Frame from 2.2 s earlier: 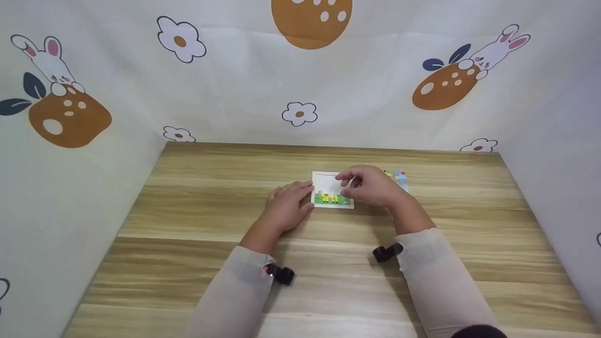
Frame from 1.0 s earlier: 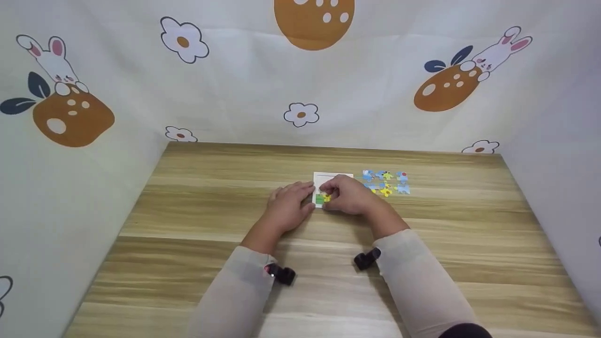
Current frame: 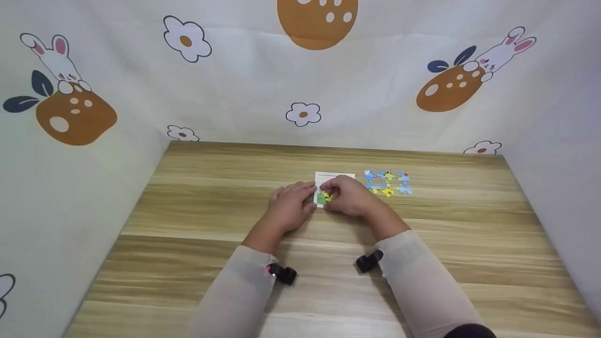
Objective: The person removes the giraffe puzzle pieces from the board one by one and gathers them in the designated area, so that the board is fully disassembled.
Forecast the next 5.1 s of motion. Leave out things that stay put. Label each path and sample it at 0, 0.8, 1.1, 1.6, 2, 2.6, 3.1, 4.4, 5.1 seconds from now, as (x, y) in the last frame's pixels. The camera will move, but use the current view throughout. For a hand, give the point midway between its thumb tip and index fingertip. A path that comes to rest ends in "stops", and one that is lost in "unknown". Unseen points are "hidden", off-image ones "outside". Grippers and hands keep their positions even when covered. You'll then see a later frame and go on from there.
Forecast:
green and yellow corner puzzle piece: (324, 197) (348, 187) (371, 186) (374, 198) stops
right hand: (318, 202) (346, 189) (369, 190) (372, 202) (371, 205) (369, 199) (338, 200) (330, 204) (340, 196)

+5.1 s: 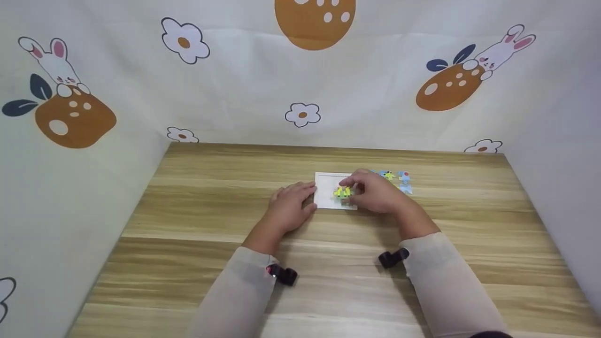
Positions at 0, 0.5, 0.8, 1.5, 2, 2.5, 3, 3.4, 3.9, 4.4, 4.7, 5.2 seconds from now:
puzzle piece with yellow giraffe legs: (343, 193) (377, 191) (391, 191) (390, 200) stops
green and pale blue corner puzzle piece: (347, 200) (347, 200) (347, 200) (347, 200) (347, 200) (347, 200) (347, 200) (347, 200) (347, 199) (350, 194) (375, 189) (407, 196)
right hand: (340, 196) (375, 193) (389, 195) (388, 204) (382, 199) (345, 199) (343, 202) (344, 205) (345, 204) (351, 198) (374, 192) (404, 199)

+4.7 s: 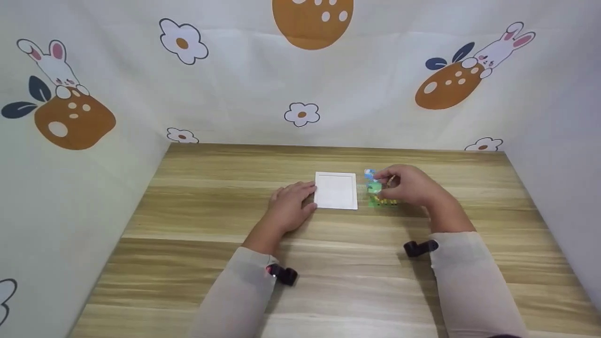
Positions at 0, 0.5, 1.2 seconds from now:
green and pale blue corner puzzle piece: (375, 188) (407, 195) (406, 201)
right hand: (374, 192) (405, 198) (406, 200)

